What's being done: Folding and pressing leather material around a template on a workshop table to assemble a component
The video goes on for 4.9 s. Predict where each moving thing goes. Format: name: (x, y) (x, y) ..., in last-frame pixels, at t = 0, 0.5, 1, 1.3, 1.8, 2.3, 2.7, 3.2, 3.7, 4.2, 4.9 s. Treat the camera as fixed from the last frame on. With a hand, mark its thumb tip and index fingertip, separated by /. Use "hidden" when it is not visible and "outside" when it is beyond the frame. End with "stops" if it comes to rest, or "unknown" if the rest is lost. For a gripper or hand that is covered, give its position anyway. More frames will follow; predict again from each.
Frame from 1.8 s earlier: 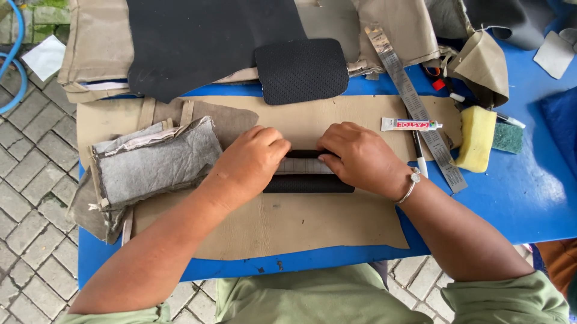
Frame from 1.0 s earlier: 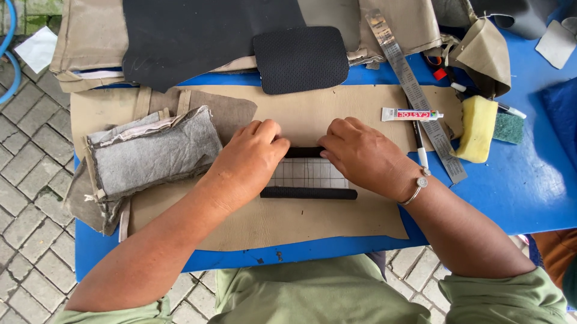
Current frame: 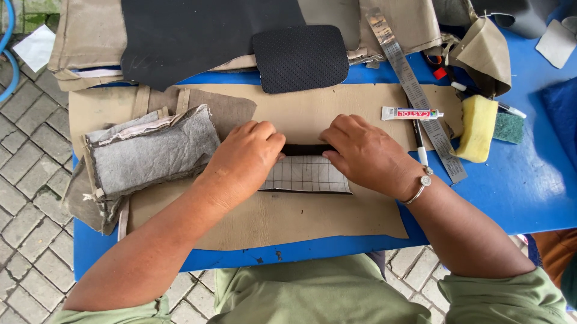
black leather piece with white grid backing: (305, 168) (305, 160) (305, 162) (305, 162) (306, 157) (306, 156) (306, 158) (306, 153) (306, 156) (305, 146) (306, 147)
right hand: (326, 154)/(328, 141) (324, 148)/(329, 138) (328, 149)/(330, 149) (331, 149)/(329, 148) (331, 145)/(335, 136) (334, 149)/(334, 146) (333, 147)/(336, 140) (333, 146)/(336, 140) (332, 152)/(336, 152) (329, 148)/(332, 137) (330, 143)/(334, 136)

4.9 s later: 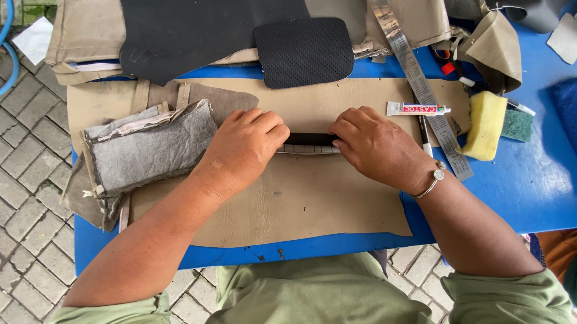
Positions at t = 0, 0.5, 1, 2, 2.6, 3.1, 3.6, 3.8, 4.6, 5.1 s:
black leather piece with white grid backing: (308, 144) (308, 147) (307, 148) (309, 134) (312, 101) (305, 106) (307, 107) stops
left hand: (277, 141)/(275, 139) (283, 150)/(275, 150) (276, 154)/(272, 142) (277, 144)/(278, 132) (293, 113)/(292, 115) (285, 138)/(280, 135) (284, 136)/(277, 130) (283, 137)/(275, 129) (288, 136)/(281, 135) (284, 143)/(278, 134)
right hand: (334, 141)/(337, 133) (334, 151)/(334, 143) (330, 145)/(331, 136) (333, 142)/(336, 138) (342, 111)/(339, 110) (330, 140)/(333, 137) (326, 139)/(330, 133) (331, 136)/(332, 130) (331, 138)/(332, 136) (330, 141)/(335, 133)

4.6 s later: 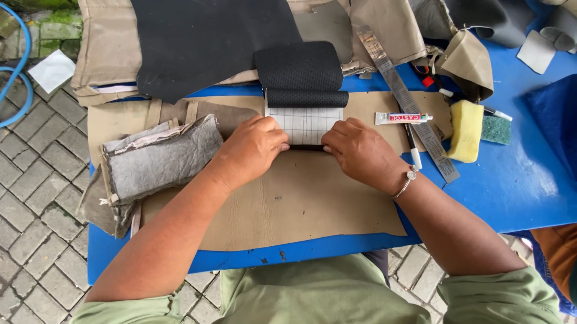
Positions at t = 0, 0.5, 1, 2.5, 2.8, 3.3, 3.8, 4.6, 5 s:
left hand: (287, 146)/(280, 146) (283, 153)/(278, 145) (285, 145)/(280, 145) (285, 151)/(280, 144) (283, 154)/(280, 154) (284, 148)/(277, 139) (286, 143)/(282, 143) (292, 161)/(282, 153) (295, 168)/(285, 159)
right hand: (326, 146)/(327, 145) (325, 149)/(329, 142) (328, 144)/(330, 138) (320, 149)/(326, 138) (325, 154)/(331, 149) (324, 144)/(322, 133) (325, 143)/(323, 137) (320, 158)/(323, 149) (322, 165)/(324, 155)

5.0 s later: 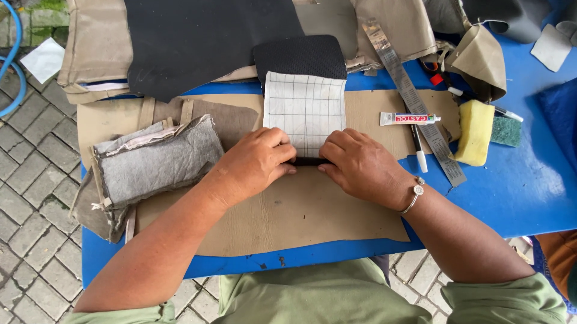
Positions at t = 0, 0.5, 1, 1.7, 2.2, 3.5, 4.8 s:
black leather piece with white grid backing: (305, 119) (305, 124) (305, 126) (305, 132) (304, 136) (304, 134) (303, 129)
left hand: (295, 171)/(285, 161) (290, 180)/(288, 167) (288, 185)/(286, 178) (286, 199)/(286, 188) (281, 200)/(288, 196) (284, 193)/(284, 190) (280, 182)/(280, 181)
right hand: (324, 168)/(326, 157) (322, 178)/(324, 167) (321, 186)/(320, 178) (323, 196)/(323, 185) (327, 196)/(325, 191) (332, 193)/(329, 190) (329, 179)/(328, 179)

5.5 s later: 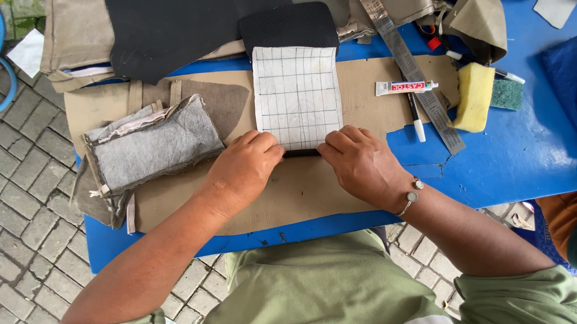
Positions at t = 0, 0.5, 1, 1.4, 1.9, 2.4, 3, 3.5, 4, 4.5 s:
black leather piece with white grid backing: (298, 102) (298, 100) (298, 98) (298, 96) (298, 93) stops
left hand: (274, 157)/(273, 160) (274, 152)/(276, 151) (274, 145)/(275, 150) (275, 143)/(273, 145) (275, 139)/(273, 141) (272, 132)/(276, 131) (272, 136)/(276, 131) (271, 128)/(274, 128) (279, 134)/(276, 131) (282, 134)/(282, 126)
right hand: (330, 153)/(326, 153) (331, 146)/(328, 148) (323, 143)/(330, 145) (322, 137)/(322, 137) (321, 136)/(325, 137) (320, 127)/(321, 129) (322, 131)/(323, 130) (320, 121)/(323, 116) (318, 132)/(321, 128) (321, 136)/(322, 129)

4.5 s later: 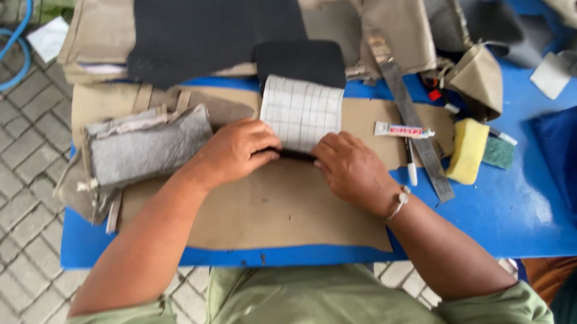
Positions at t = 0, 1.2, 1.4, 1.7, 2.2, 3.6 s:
right hand: (316, 163)/(317, 156) (313, 157)/(319, 153) (316, 151)/(320, 147) (316, 158)/(319, 151) (319, 148)/(324, 141) (326, 151)/(330, 149)

